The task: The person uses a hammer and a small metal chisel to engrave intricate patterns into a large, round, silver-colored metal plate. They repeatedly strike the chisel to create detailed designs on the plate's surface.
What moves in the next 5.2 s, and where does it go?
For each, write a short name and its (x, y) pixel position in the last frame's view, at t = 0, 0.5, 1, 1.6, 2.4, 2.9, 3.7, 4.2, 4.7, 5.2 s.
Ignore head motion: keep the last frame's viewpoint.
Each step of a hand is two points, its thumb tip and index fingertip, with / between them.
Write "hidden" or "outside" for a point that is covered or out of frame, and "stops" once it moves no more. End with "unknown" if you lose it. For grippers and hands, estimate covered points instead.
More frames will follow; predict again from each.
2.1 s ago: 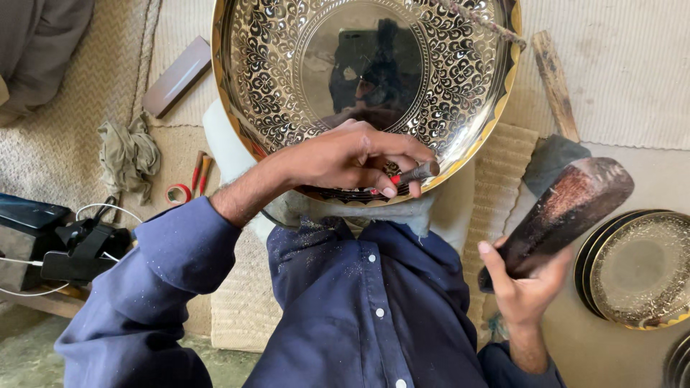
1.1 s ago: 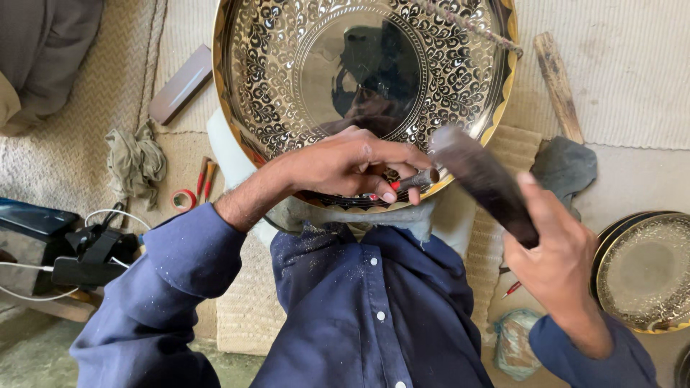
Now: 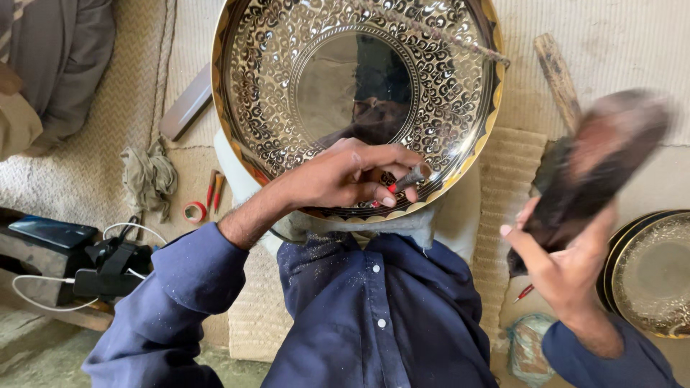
dark wooden mallet bar: (588, 178) (600, 179) (510, 176) (520, 174) (522, 176) (605, 151) (600, 192) (475, 174) (527, 136) (473, 168)
left hand: (394, 202)/(423, 164) (399, 206)/(431, 170) (393, 202)/(425, 166) (394, 205)/(428, 169) (395, 204)/(427, 167) (398, 195)/(420, 151) (392, 194)/(419, 149) (395, 194)/(420, 155) (394, 195)/(421, 154) (395, 196)/(422, 162)
right hand: (515, 225)/(578, 174) (517, 216)/(605, 177) (502, 223)/(537, 162) (511, 223)/(545, 154) (524, 225)/(553, 155) (528, 203)/(615, 137) (512, 219)/(616, 197) (501, 213)/(524, 164) (507, 202)/(531, 143) (515, 195)/(527, 137)

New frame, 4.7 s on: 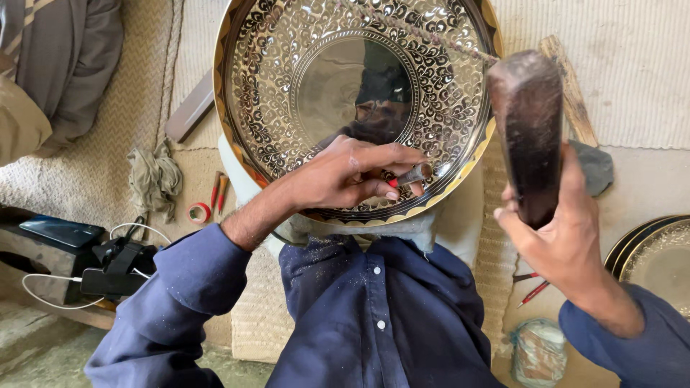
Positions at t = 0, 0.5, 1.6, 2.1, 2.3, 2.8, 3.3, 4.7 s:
dark wooden mallet bar: (530, 140) (475, 172) (515, 154) (467, 160) (467, 161) (524, 124) (482, 163) (510, 175)
left hand: (396, 198)/(423, 158) (397, 200)/(424, 166) (394, 184)/(415, 146) (396, 184)/(418, 146) (396, 185)/(418, 147) (394, 188)/(416, 144) (394, 187)/(415, 152) (397, 182)/(423, 148)
right hand: (509, 206)/(534, 148) (518, 199)/(529, 141) (523, 190)/(580, 135) (502, 191)/(524, 134) (506, 191)/(523, 133) (515, 192)/(541, 125) (534, 193)/(533, 137) (464, 223)/(514, 190)

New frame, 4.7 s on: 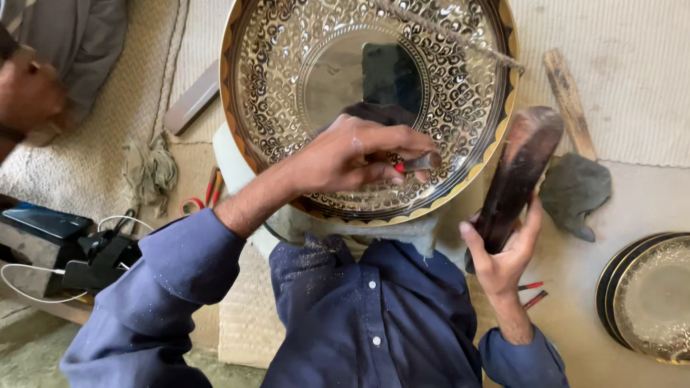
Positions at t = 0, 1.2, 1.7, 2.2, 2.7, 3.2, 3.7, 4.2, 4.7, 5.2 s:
dark wooden mallet bar: (515, 185) (555, 149) (478, 175) (537, 165) (633, 152) (633, 223) (536, 165) (491, 178) (548, 176) (631, 180)
small metal chisel with red band: (416, 164) (417, 172) (410, 174) (418, 174) (418, 164) (421, 176) (423, 177) (421, 178) (426, 181) (428, 170)
left hand: (404, 182)/(435, 146) (400, 190)/(433, 156) (400, 192)/(434, 162) (400, 191)/(434, 157) (406, 187)/(431, 145) (406, 191)/(441, 157) (408, 195)/(446, 163) (405, 191)/(445, 166) (409, 198)/(445, 167) (410, 186)/(446, 153)
right hand: (466, 231)/(519, 201) (508, 214)/(573, 150) (532, 211)/(515, 157) (526, 222)/(573, 155) (526, 211)/(599, 157) (532, 216)/(647, 192) (509, 215)/(563, 164) (537, 220)/(535, 170) (524, 229)/(572, 161) (543, 214)/(633, 166)

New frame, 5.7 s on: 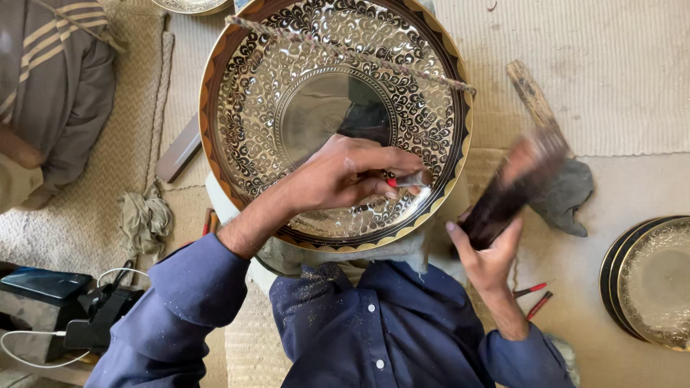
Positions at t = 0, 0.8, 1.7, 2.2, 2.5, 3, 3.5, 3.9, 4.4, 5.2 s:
dark wooden mallet bar: (511, 194) (510, 154) (473, 175) (509, 150) (467, 175) (537, 203) (550, 169) (475, 151) (446, 120) (428, 114)
small metal chisel with red band: (408, 180) (403, 178) (400, 178) (401, 165) (399, 176) (363, 148) (369, 162) (370, 167) (375, 168) (376, 163)
left hand: (397, 195)/(424, 161) (390, 198)/(417, 163) (390, 195)/(414, 169) (389, 183)/(411, 145) (390, 191)/(409, 159) (372, 166)/(365, 135) (378, 181)/(366, 147) (370, 180)/(372, 152) (375, 183)/(374, 158) (371, 177)/(372, 155)
right hand: (453, 224)/(504, 193) (496, 218)/(530, 158) (515, 216)/(508, 154) (517, 204)/(556, 147) (516, 202)/(539, 154) (463, 224)/(514, 197) (487, 215)/(528, 189) (495, 194)/(531, 135) (502, 161)/(504, 105) (491, 157)/(453, 106)

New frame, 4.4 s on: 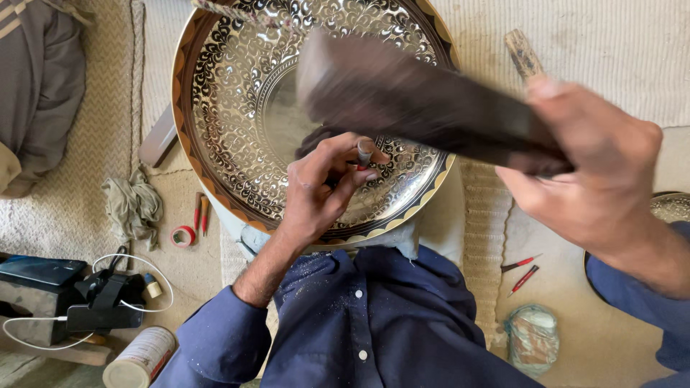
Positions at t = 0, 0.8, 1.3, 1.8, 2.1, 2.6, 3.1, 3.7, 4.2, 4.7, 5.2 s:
dark wooden mallet bar: (442, 108) (422, 97) (448, 134) (422, 103) (448, 133) (448, 129) (445, 122) (589, 80) (423, 105) (448, 144) (419, 125)
small metal chisel with red band: (364, 155) (365, 152) (365, 164) (367, 153) (367, 162) (359, 157) (356, 160) (356, 159) (357, 160) (359, 173) (358, 164)
left hand: (365, 170)/(363, 145) (361, 167)/(360, 143) (371, 168)/(363, 155) (360, 167)/(366, 144) (368, 169)/(363, 151) (361, 164)/(354, 144) (359, 172)/(351, 152) (359, 176)/(353, 148) (359, 174)/(353, 148) (358, 183)/(354, 160) (362, 176)/(362, 151)
right hand: (502, 150)/(510, 97) (490, 142)/(450, 91) (495, 147)/(442, 94) (485, 143)/(448, 76) (494, 143)/(439, 88) (497, 130)/(447, 82) (513, 128)/(451, 83) (524, 127)/(558, 56) (488, 150)/(445, 85) (487, 150)/(432, 100) (479, 150)/(440, 91)

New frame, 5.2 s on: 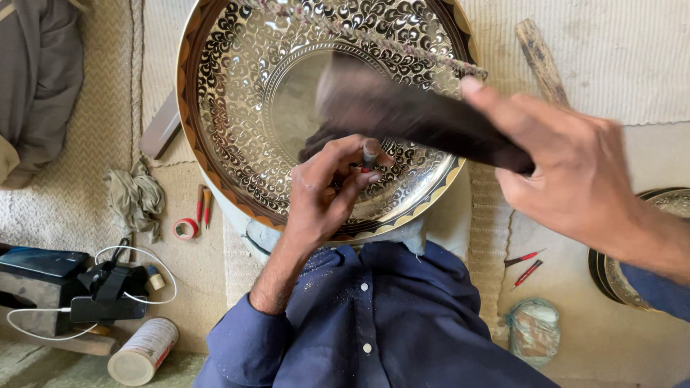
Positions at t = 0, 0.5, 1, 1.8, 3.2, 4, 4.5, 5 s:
dark wooden mallet bar: (437, 119) (434, 125) (435, 116) (510, 154) (479, 144) (476, 141) (473, 149) (419, 104)
small metal chisel with red band: (369, 157) (368, 163) (367, 158) (351, 176) (355, 183) (353, 183) (340, 177) (348, 175)
left hand: (372, 169)/(373, 144) (367, 171)/(371, 146) (367, 172)/(363, 151) (369, 192)/(350, 159) (368, 192)/(350, 164) (364, 192)/(354, 159) (358, 186)/(336, 158) (361, 188)/(346, 157)
right hand: (498, 146)/(464, 85) (508, 146)/(454, 106) (515, 146)/(447, 96) (473, 206)/(513, 158) (509, 161)/(430, 100) (512, 163)/(430, 97) (519, 164)/(427, 114) (509, 147)/(433, 98)

